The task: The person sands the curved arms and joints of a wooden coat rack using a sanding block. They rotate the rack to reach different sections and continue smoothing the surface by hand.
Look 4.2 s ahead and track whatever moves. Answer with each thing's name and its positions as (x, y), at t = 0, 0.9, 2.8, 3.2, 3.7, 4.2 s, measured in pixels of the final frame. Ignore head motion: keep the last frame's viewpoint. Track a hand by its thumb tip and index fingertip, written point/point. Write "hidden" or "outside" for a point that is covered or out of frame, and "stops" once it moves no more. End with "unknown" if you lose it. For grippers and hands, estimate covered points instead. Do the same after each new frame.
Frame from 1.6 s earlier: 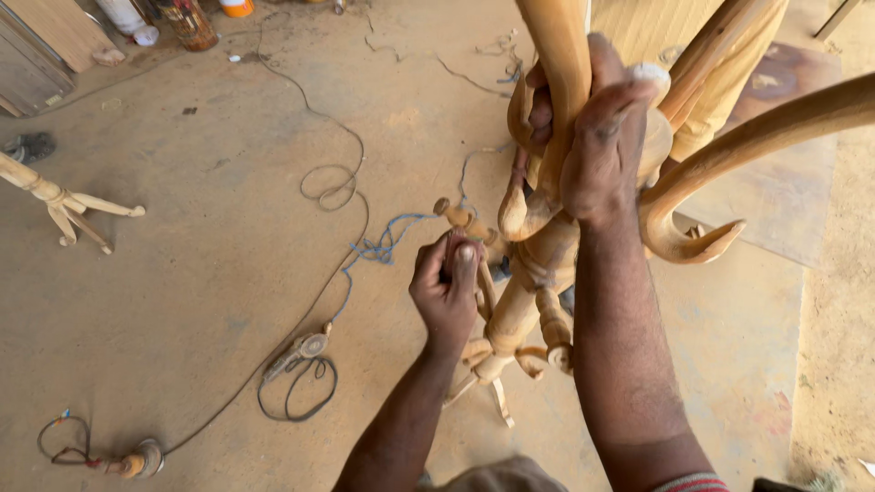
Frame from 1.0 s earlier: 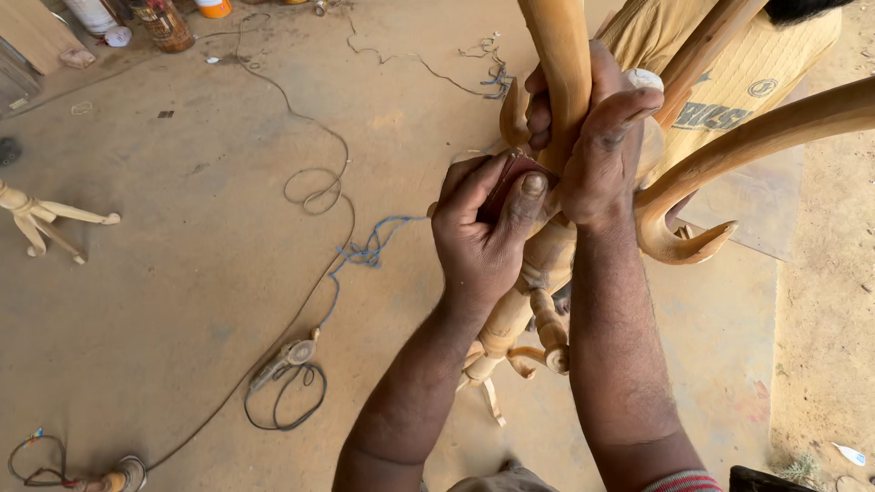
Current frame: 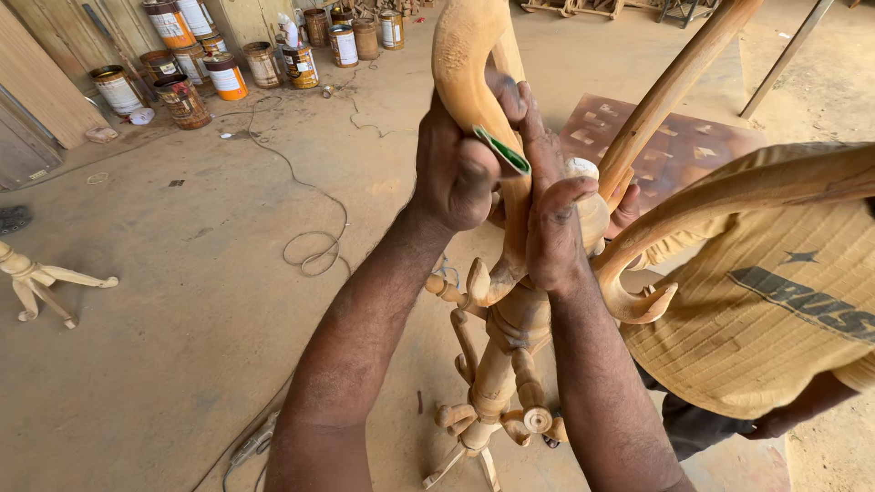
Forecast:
wooden coat rack: (520, 317) (529, 329) (580, 279) (559, 293) (541, 310) (528, 283)
folded maroon sandpaper: (500, 153) (609, 248) hidden hidden hidden hidden
left hand: (482, 168)/(507, 99) (613, 298)/(597, 106) unknown
right hand: (592, 189)/(531, 95) (723, 311)/(629, 209) (504, 232)/(502, 170) (454, 221)/(460, 185) (392, 225)/(408, 188) (425, 207)/(437, 185)

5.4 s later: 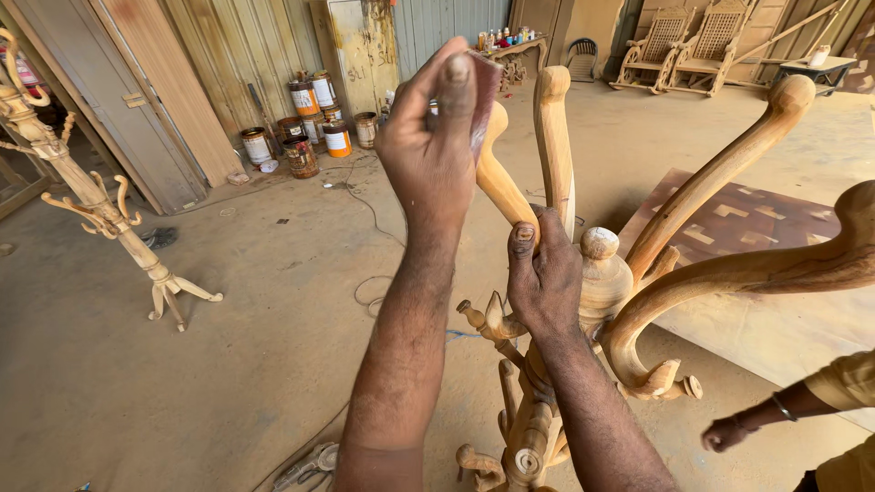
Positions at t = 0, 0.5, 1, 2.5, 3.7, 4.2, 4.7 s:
wooden coat rack: (588, 307) (590, 306) (600, 301) (599, 300) (577, 341) (579, 329) (577, 323)
folded maroon sandpaper: (480, 98) (475, 188) (509, 75) hidden (542, 408) outside (652, 247)
left hand: (475, 54)/(475, 25) (447, 81)/(449, 54) (487, 37)/(485, 13) (524, 182)/(441, 120) (508, 372)/(494, 347) (607, 411)/(580, 354) (625, 442)/(601, 356)
right hand: (518, 222)/(521, 225) (521, 219)/(523, 215) (528, 219)/(531, 214) (550, 239)/(519, 218) (597, 447)/(516, 370) outside/(873, 420) (645, 273)/(653, 212)

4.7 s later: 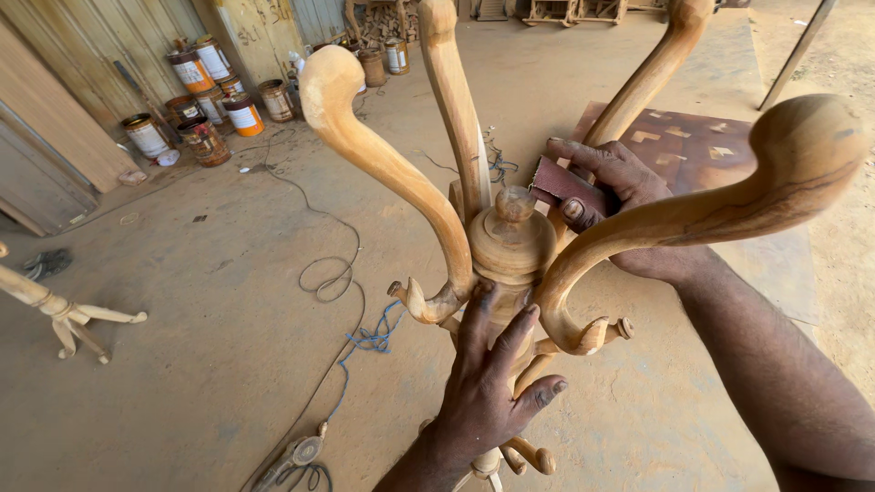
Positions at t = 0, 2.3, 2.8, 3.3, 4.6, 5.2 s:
wooden coat rack: (506, 280) hidden hidden (477, 265) (572, 350) (579, 323)
folded maroon sandpaper: (567, 189) hidden hidden hidden hidden (435, 246)

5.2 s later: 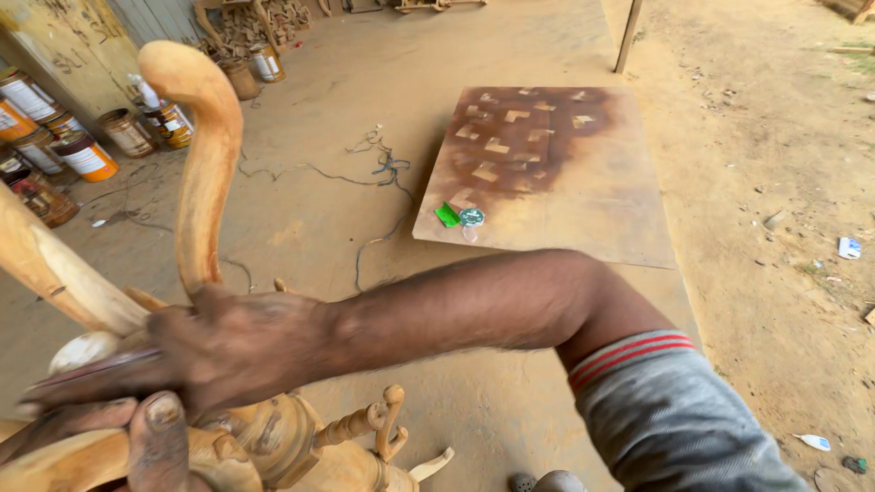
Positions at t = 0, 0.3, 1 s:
wooden coat rack: (280, 437) (262, 417) (174, 394)
folded maroon sandpaper: (96, 372) (155, 330) hidden
left hand: (178, 362)/(151, 368) (225, 363)/(177, 355) (274, 273)/(198, 249)
right hand: (190, 358)/(135, 356) (190, 366)/(121, 349) (239, 213)/(217, 202)

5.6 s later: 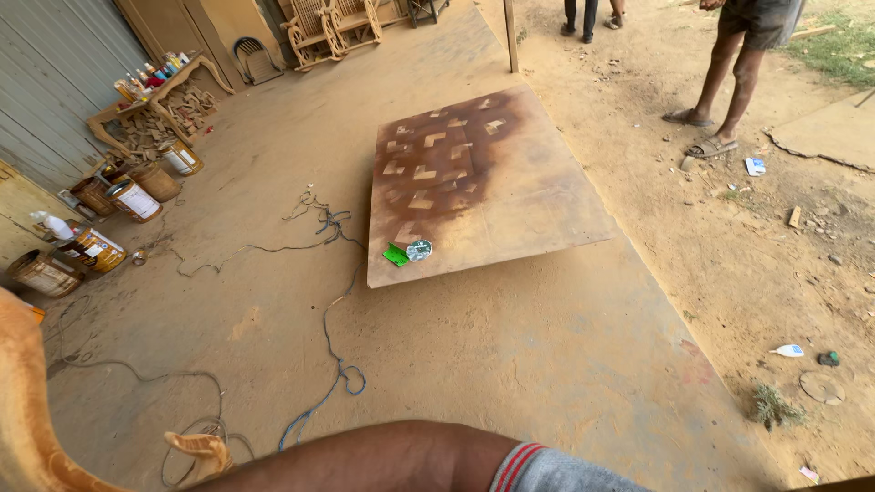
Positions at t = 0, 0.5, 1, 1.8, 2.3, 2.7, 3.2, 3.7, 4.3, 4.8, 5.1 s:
folded maroon sandpaper: hidden hidden hidden hidden hidden outside outside (265, 467) (212, 469) (229, 487) outside

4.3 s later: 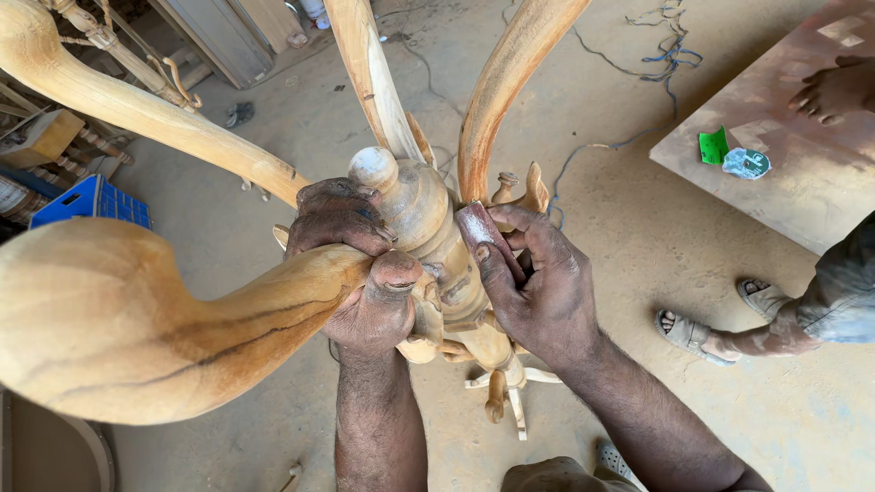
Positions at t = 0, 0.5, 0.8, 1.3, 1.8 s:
wooden coat rack: (448, 271) (437, 259) (443, 241) (439, 275) (459, 284)
folded maroon sandpaper: (488, 241) (487, 263) (473, 316) (475, 271) (496, 245)
left hand: (424, 260)/(382, 239) (447, 245)/(407, 228) (450, 257)/(407, 232) (451, 239)/(413, 225) (473, 211)/(435, 192)
right hand: (486, 250)/(499, 208) (490, 252)/(512, 205) (468, 283)/(462, 280) (468, 266)/(483, 221) (498, 227)/(517, 192)

